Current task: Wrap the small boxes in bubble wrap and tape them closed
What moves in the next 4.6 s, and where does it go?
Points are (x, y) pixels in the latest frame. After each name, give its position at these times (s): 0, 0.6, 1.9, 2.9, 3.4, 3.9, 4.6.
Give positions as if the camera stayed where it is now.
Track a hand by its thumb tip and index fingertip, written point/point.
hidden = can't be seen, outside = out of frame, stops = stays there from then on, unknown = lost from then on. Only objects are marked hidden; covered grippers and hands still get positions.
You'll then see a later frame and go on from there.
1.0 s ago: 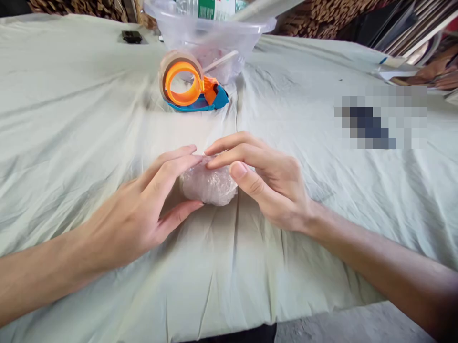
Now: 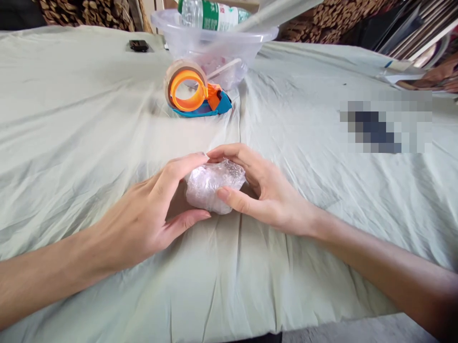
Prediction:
small box in bubble wrap: (215, 186) (214, 191) (202, 195) (203, 198) (205, 201) (203, 198) (191, 195)
left hand: (205, 206)/(209, 165) (204, 210)/(210, 165) (197, 205)/(217, 177) (196, 209)/(221, 194) (197, 209)/(223, 199) (197, 210)/(222, 191) (188, 198)/(207, 175)
right hand: (211, 196)/(207, 162) (212, 195)/(202, 169) (211, 203)/(216, 177) (217, 203)/(222, 184) (216, 200)/(224, 189) (215, 182)/(233, 187) (237, 176)/(245, 156)

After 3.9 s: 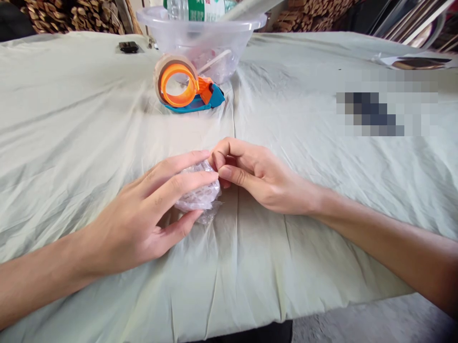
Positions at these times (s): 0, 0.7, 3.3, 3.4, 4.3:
small box in bubble wrap: (198, 189) (186, 187) (186, 185) (184, 183) (180, 175)
left hand: (193, 202)/(216, 181) (184, 191)/(201, 165) (187, 192)/(193, 162) (185, 186)/(187, 154) (185, 195)/(187, 123)
right hand: (208, 169)/(228, 176) (228, 159)/(237, 141) unknown

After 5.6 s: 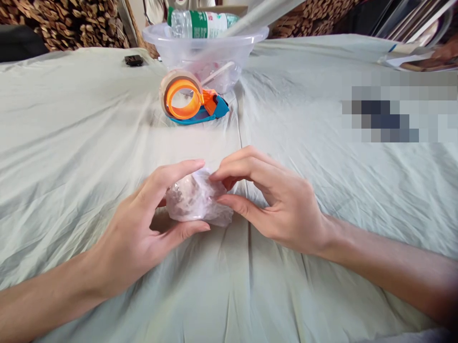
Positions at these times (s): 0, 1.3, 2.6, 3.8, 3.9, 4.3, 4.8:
small box in bubble wrap: (195, 198) (198, 200) (193, 212) (199, 214) (198, 213) (198, 211) (194, 205)
left hand: (203, 218)/(202, 167) (175, 186)/(187, 178) (206, 226)/(212, 170) (213, 232)/(221, 180) (212, 228)/(222, 180) (208, 224)/(224, 179) (204, 222)/(212, 180)
right hand: (212, 203)/(210, 189) (219, 196)/(198, 183) (218, 199)/(214, 210) (221, 197)/(228, 217) (221, 197)/(229, 216) (222, 200)/(234, 216) (217, 206)/(232, 215)

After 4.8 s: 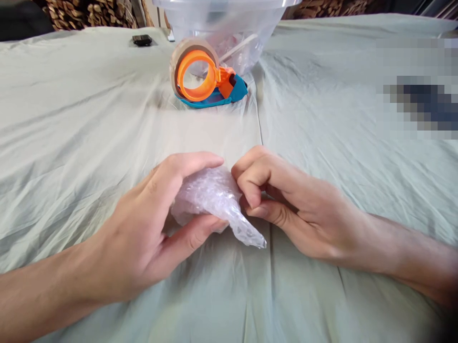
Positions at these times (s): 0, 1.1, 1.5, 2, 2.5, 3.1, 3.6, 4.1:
small box in bubble wrap: (208, 196) (211, 204) (211, 203) (215, 189) (213, 178) (222, 174) (227, 169) (224, 185)
left hand: (220, 218)/(235, 164) (220, 219)/(240, 164) (224, 225)/(246, 161) (252, 221)/(246, 145) (206, 212)/(218, 141) (208, 193)/(225, 144) (222, 218)/(226, 119) (203, 211)/(220, 132)
right hand: (238, 199)/(258, 211) (249, 188)/(243, 213) (251, 188)/(245, 210) (236, 211)/(236, 173) (240, 195)/(237, 163) (257, 179)/(232, 152) (231, 201)/(237, 143) (229, 214)/(230, 168)

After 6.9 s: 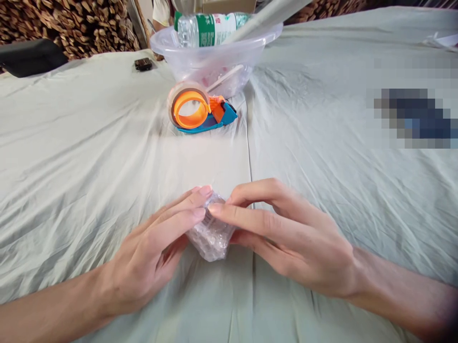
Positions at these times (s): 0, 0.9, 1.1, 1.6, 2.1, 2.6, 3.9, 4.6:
small box in bubble wrap: (211, 228) (209, 223) (212, 222) (214, 236) (209, 226) (207, 225) (201, 205) (197, 200)
left hand: (180, 229)/(216, 208) (180, 227)/(218, 202) (192, 242)/(217, 203) (206, 247)/(231, 207) (200, 237)/(226, 196) (203, 244)/(219, 194) (192, 222)/(206, 188) (195, 211)/(200, 182)
right hand: (232, 225)/(218, 224) (235, 219)/(222, 222) (230, 220)/(214, 210) (237, 222)/(235, 241) (241, 219)/(241, 241) (236, 223)/(227, 224) (243, 222)/(235, 238) (236, 220)/(235, 241)

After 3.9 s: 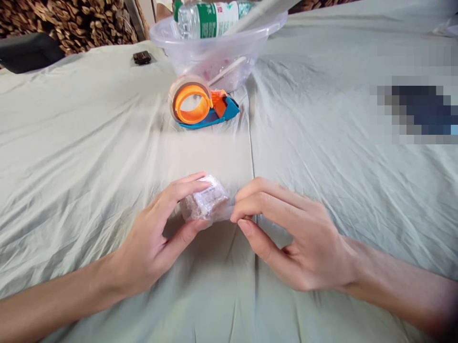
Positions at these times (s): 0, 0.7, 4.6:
strip of clear tape: (228, 213) (227, 220) outside
left hand: (197, 217)/(210, 183) (199, 206)/(204, 177) unknown
right hand: (247, 216)/(239, 231) (240, 214)/(240, 234) outside

